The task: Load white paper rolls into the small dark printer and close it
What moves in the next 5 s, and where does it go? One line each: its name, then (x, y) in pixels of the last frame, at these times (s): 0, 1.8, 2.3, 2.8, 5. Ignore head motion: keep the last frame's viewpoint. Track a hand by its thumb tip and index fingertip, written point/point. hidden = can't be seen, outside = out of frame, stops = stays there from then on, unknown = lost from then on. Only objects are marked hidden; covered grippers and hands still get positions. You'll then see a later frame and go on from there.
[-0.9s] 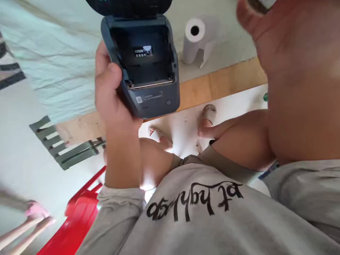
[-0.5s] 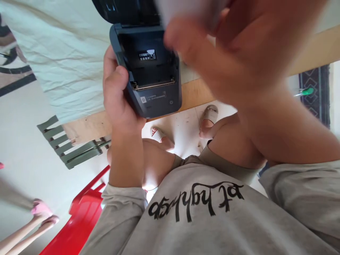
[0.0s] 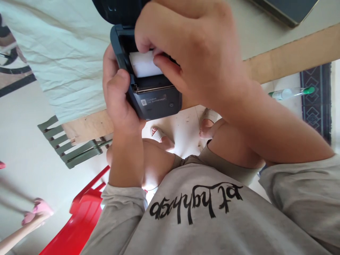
white paper roll: (146, 64) (147, 72) (157, 73) (165, 92) hidden
right hand: (145, 52)/(148, 53) (151, 81)/(165, 89) (188, 23)/outside unknown

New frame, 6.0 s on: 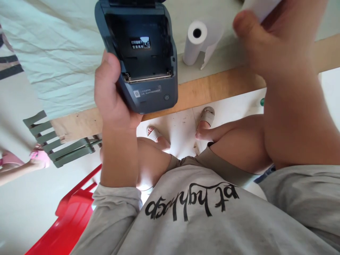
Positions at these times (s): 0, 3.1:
white paper roll: (260, 8) (238, 30)
white paper roll: (195, 43) (159, 93)
left hand: (81, 58)/(122, 12) (135, 120)/(111, 39)
right hand: (231, 23)/outside (166, 53)/outside

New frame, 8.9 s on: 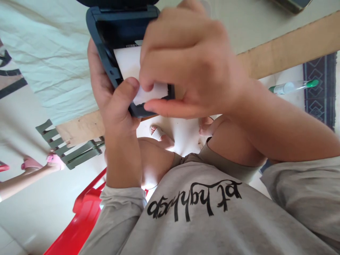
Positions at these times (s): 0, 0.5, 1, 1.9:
small dark label printer: (127, 58) (134, 56) (134, 58) (128, 60)
white paper roll: (133, 67) (155, 94) (153, 97) (146, 97)
left hand: (137, 90)/(113, 48) (145, 81)/(114, 37) (98, 112)/(99, 37) (41, 104)/(80, 13)

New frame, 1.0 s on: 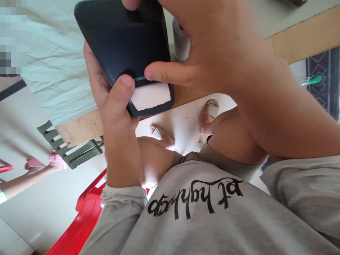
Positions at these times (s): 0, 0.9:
left hand: (95, 112)/(95, 35) (37, 104)/(75, 11)
right hand: (216, 6)/(134, 6) (172, 49)/(130, 13)

